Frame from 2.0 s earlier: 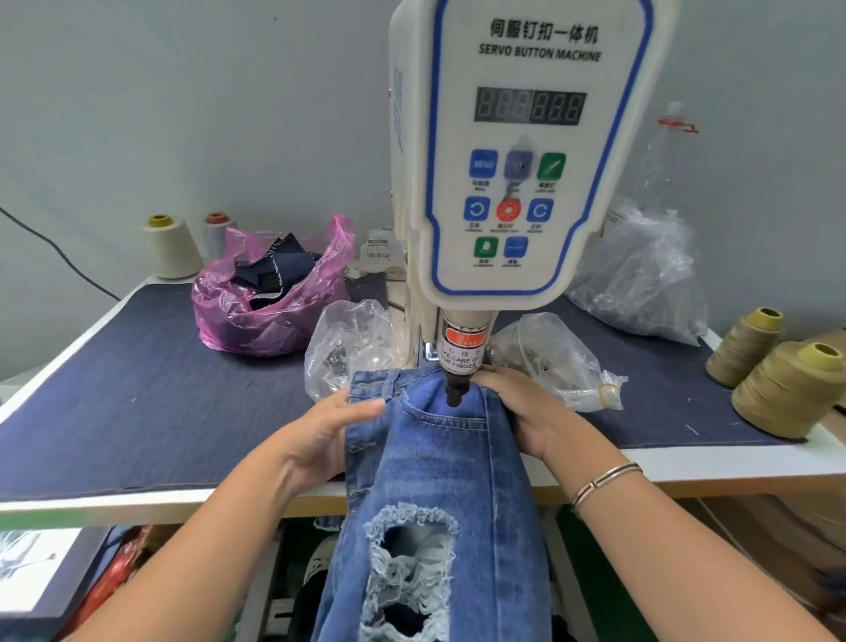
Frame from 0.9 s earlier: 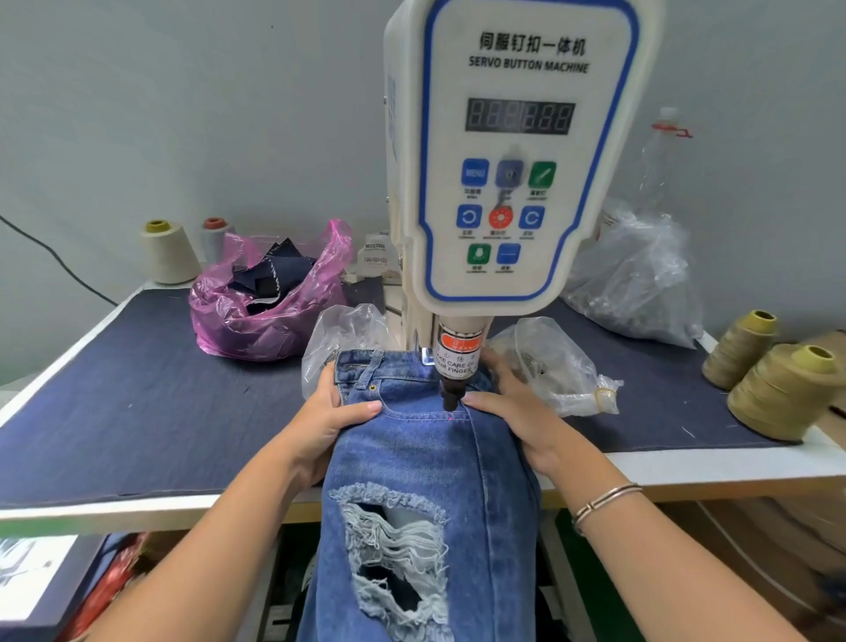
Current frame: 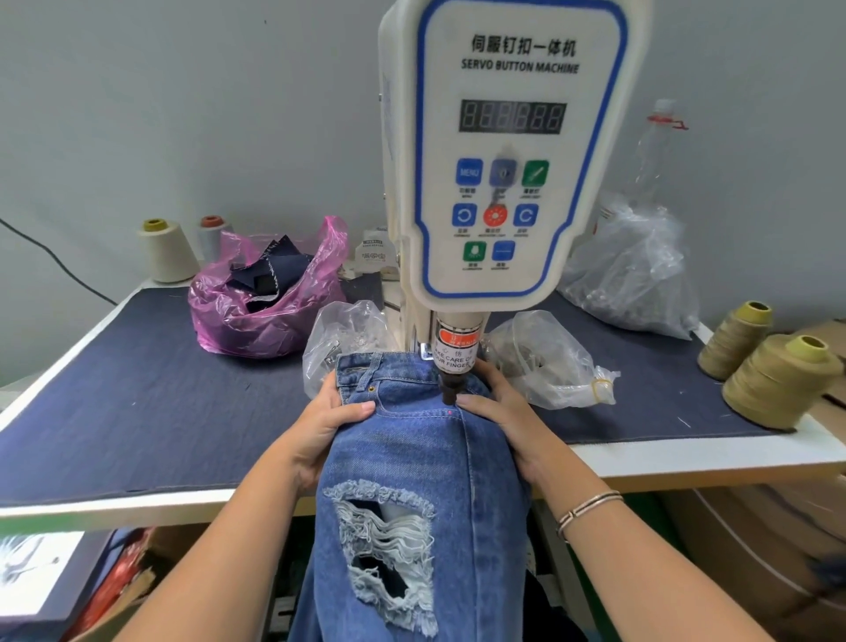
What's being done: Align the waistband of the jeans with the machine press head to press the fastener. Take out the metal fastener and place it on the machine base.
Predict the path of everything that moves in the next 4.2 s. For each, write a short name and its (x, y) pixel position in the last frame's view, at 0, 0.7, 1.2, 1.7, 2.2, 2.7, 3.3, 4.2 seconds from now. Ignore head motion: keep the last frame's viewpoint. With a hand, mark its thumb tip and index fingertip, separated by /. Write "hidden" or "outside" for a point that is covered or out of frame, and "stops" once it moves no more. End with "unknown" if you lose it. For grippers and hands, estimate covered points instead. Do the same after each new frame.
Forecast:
ripped blue jeans: (420, 492) (419, 495) (418, 491) (418, 491) (418, 491) (419, 491) (401, 509) (400, 497)
left hand: (378, 413)/(375, 366) (378, 412)/(374, 363) (379, 412)/(373, 362) (377, 414)/(371, 360) (377, 413)/(372, 361) (378, 388)/(385, 378) (373, 410)/(388, 411) (373, 406)/(393, 417)
right hand: (452, 400)/(455, 360) (453, 400)/(455, 361) (453, 400)/(456, 361) (453, 398)/(456, 360) (452, 395)/(456, 359) (463, 391)/(445, 390) (568, 334)/(559, 343) (531, 354)/(531, 359)

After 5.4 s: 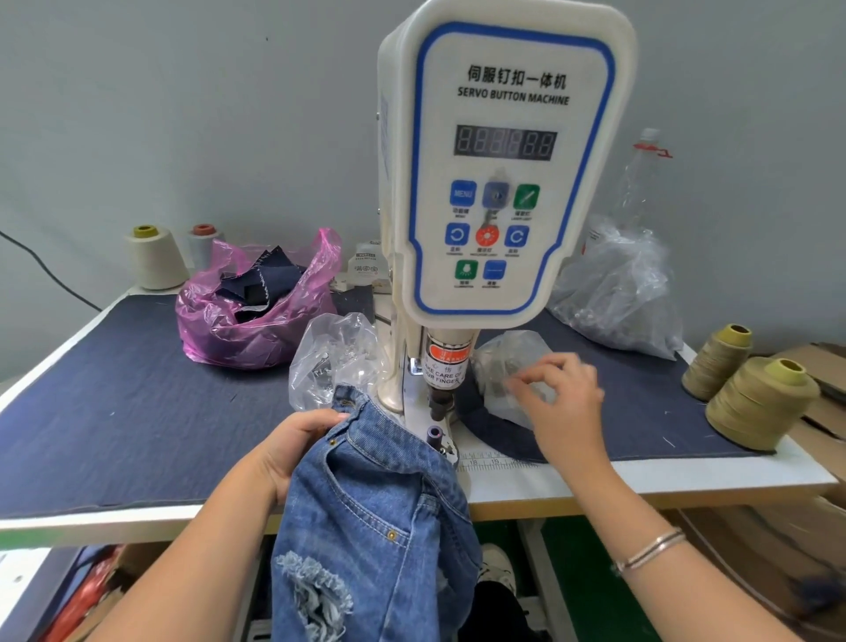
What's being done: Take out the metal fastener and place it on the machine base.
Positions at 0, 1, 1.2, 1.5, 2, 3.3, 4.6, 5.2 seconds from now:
ripped blue jeans: (377, 527) (376, 527) (376, 527) (375, 526) (376, 528) (353, 514) (346, 532) (374, 532)
small metal rivet cap: (509, 381) (439, 420) (438, 419) (440, 420) (440, 420) hidden hidden hidden
small metal fastener tack: hidden hidden hidden hidden hidden hidden (311, 428) (439, 421)
left hand: (359, 438)/(378, 438) (359, 436)/(378, 438) (360, 438)/(378, 438) (359, 439)/(377, 437) (361, 438)/(380, 440) (365, 420)/(388, 432) (353, 423)/(362, 432) (361, 424)/(380, 433)
right hand: (501, 384)/(508, 391) (431, 418)/(419, 424) (428, 421)/(418, 428) (431, 426)/(419, 430) (443, 450)/(430, 421) (320, 358)/(311, 356) (311, 438)/(314, 437) (436, 421)/(434, 421)

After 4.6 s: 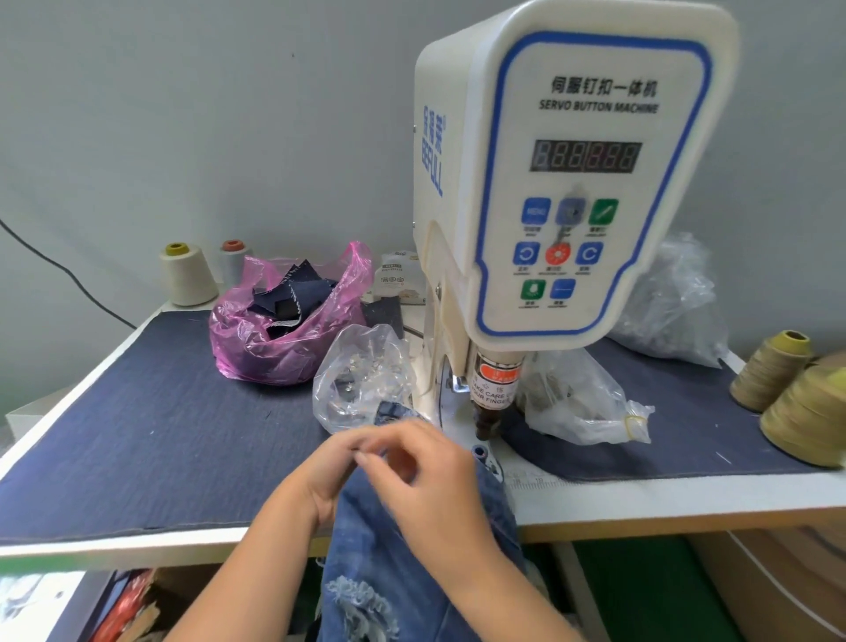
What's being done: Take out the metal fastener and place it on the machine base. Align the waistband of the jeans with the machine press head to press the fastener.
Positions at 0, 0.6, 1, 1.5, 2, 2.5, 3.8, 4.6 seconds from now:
ripped blue jeans: (390, 556) (419, 556) (416, 557) (428, 562) (475, 585) (535, 579) (465, 580) (508, 567)
small metal fastener tack: (357, 451) (484, 440) (479, 445) (480, 452) hidden hidden hidden hidden
left hand: (391, 441)/(401, 450) (402, 443)/(419, 451) (408, 449)/(422, 451) (418, 452)/(434, 453) (473, 463)/(493, 467) (452, 500)/(481, 482) (467, 425)/(478, 442) (464, 513)/(473, 500)
right hand: (359, 462)/(360, 460) (480, 439)/(479, 440) (476, 446)/(476, 449) (489, 446)/(485, 431) (491, 523)/(477, 510) (550, 487)/(516, 486) (542, 448)/(534, 416) (522, 422)/(496, 433)

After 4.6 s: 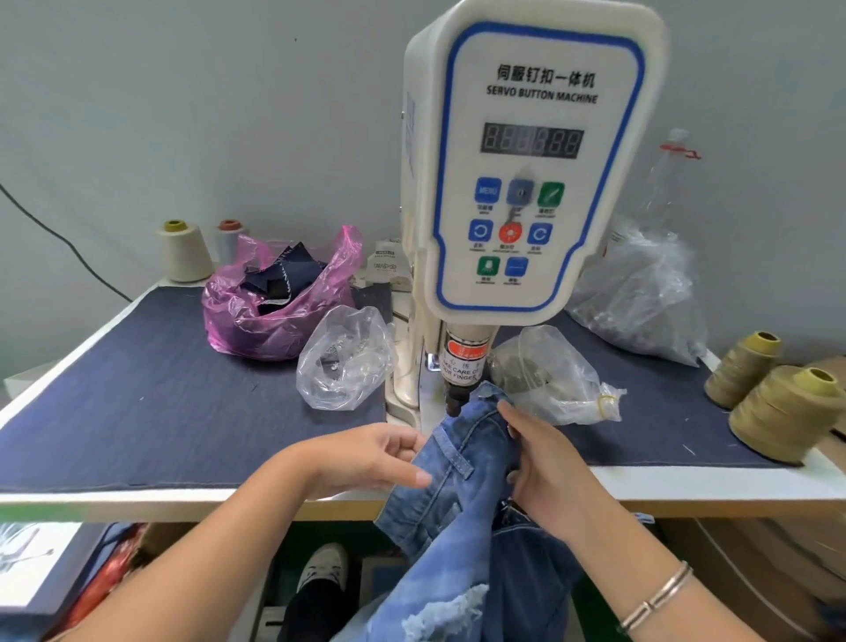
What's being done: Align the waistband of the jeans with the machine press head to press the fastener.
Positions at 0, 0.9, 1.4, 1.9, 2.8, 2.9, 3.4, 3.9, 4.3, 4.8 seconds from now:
ripped blue jeans: (469, 536) (410, 507) (416, 507) (407, 507) stops
left hand: (431, 485)/(442, 474) (412, 398)/(410, 407) (411, 431)/(419, 412) (411, 407)/(417, 398) (410, 415)/(417, 398) stops
right hand: (493, 403)/(468, 412) (463, 413)/(459, 408) (467, 392)/(454, 392) (463, 398)/(465, 394) (462, 404)/(464, 397) (464, 404)/(465, 397) (452, 410)/(454, 394) (462, 402)/(462, 395) stops

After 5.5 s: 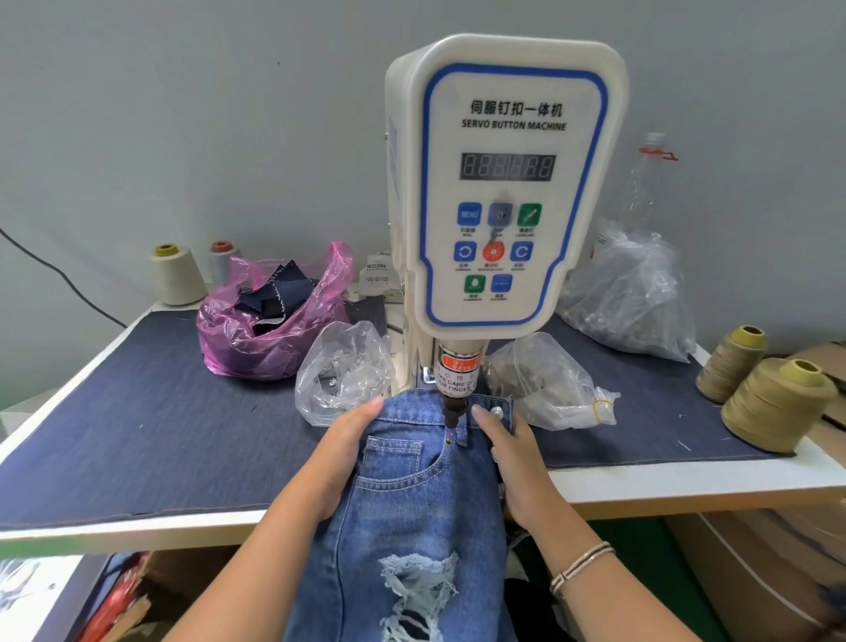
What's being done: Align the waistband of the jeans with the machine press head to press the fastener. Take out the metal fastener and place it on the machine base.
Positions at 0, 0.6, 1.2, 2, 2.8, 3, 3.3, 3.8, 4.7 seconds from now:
ripped blue jeans: (410, 519) (401, 525) (392, 527) (393, 531) (392, 536) stops
left hand: (383, 394)/(412, 408) (382, 415)/(402, 435) (375, 425)/(398, 427) stops
right hand: (468, 406)/(465, 397) (569, 375)/(565, 381) (531, 377)/(532, 375) (531, 381)/(524, 376) (528, 384)/(522, 375) (527, 385)/(523, 377) (532, 388)/(529, 381) (533, 386)/(533, 387) (453, 421)/(448, 436)

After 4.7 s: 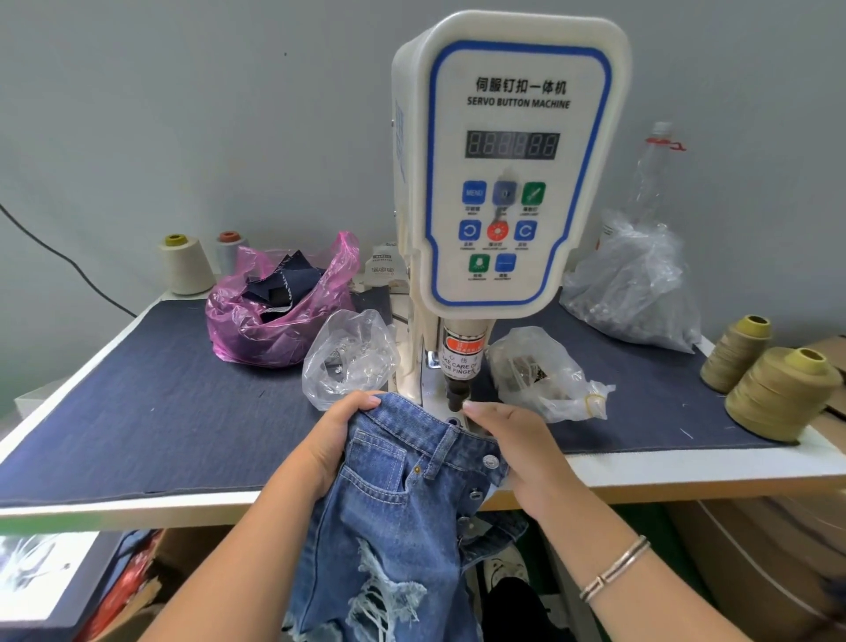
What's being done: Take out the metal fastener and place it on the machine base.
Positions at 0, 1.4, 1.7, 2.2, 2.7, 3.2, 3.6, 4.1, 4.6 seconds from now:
ripped blue jeans: (397, 519) (392, 519) (370, 518) (376, 521) (372, 529) (369, 527) (370, 529) (375, 530) (380, 534)
left hand: (380, 405)/(400, 409) (379, 403)/(401, 406) (383, 406)/(404, 407) (384, 401)/(400, 395) (376, 400)/(393, 403) (380, 398)/(398, 403) (385, 403)/(400, 399) (378, 388)/(397, 400) (377, 395)/(392, 392)
right hand: (457, 406)/(452, 420) (443, 418)/(430, 416) (419, 456)/(399, 429) (356, 363)/(349, 363) (343, 358)/(339, 353) (344, 360)/(340, 353) (342, 359)/(337, 351) (338, 371)/(340, 372) (349, 372)/(335, 373)

